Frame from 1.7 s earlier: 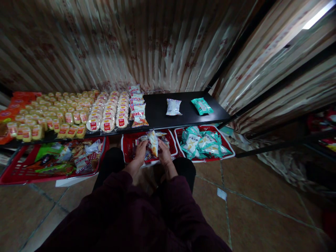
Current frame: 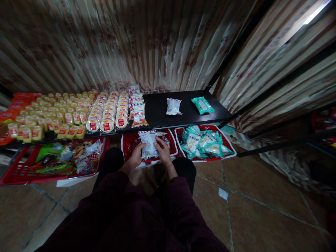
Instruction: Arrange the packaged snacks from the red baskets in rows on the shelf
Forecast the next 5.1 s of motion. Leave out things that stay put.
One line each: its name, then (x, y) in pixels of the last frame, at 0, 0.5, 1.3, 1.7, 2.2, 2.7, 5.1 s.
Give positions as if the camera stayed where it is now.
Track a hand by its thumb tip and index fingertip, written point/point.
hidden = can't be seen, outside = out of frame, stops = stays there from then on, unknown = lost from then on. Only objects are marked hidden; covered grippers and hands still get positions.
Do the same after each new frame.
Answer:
white and orange snack packet with striped edges: (149, 144) (150, 143) (154, 141) (156, 140) (160, 137) (161, 123) (148, 91)
left hand: (147, 146)/(148, 141) (148, 142)/(149, 139) (153, 147)/(150, 138) (152, 148)/(153, 139) (152, 143)/(156, 135) (154, 130)/(158, 121) (155, 104)/(157, 94)
right hand: (155, 144)/(155, 138) (157, 143)/(157, 141) (156, 144)/(154, 140) (160, 144)/(161, 139) (164, 140)/(164, 135) unknown

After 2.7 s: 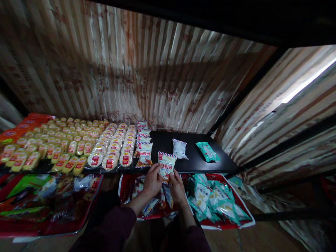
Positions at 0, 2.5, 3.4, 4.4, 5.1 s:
white and orange snack packet with striped edges: (166, 167) (154, 129) stops
white and orange snack packet with striped edges: (180, 148) (180, 148) (180, 148) (180, 148) (174, 153)
left hand: (160, 177)/(164, 166) (162, 147)/(165, 137) (149, 149)/(147, 139) (150, 148)/(149, 140) (165, 163)/(166, 160)

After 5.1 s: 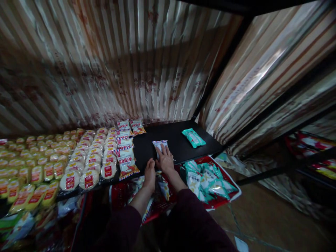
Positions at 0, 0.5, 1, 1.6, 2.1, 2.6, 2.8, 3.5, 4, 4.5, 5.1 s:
white and orange snack packet with striped edges: (161, 148) (154, 163) (156, 174) (157, 190) (155, 195) (153, 204) (154, 202) (160, 195) (154, 187) (158, 187) (158, 183)
right hand: (157, 160)/(156, 147) (151, 175)/(150, 161) (157, 185)/(157, 168) (168, 193)/(157, 182) (166, 202)/(157, 187) (162, 185)/(158, 184) (161, 183)/(160, 182) unknown

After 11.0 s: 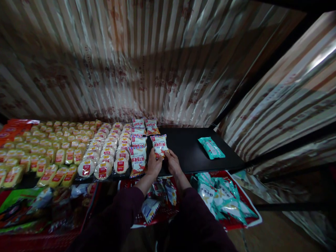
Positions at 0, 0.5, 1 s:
white and orange snack packet with striped edges: (160, 146) (157, 138) (154, 134)
left hand: (162, 158)/(156, 148) (159, 149)/(153, 140) (156, 146)/(152, 139)
right hand: (165, 151)/(164, 148) (162, 142)/(160, 141) (160, 138)/(159, 138)

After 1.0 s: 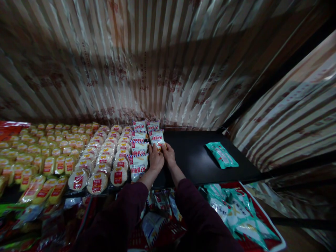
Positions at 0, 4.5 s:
white and orange snack packet with striped edges: (156, 139) (155, 145)
left hand: (159, 153)/(154, 144) outside/(160, 244)
right hand: (163, 144)/(162, 143) outside

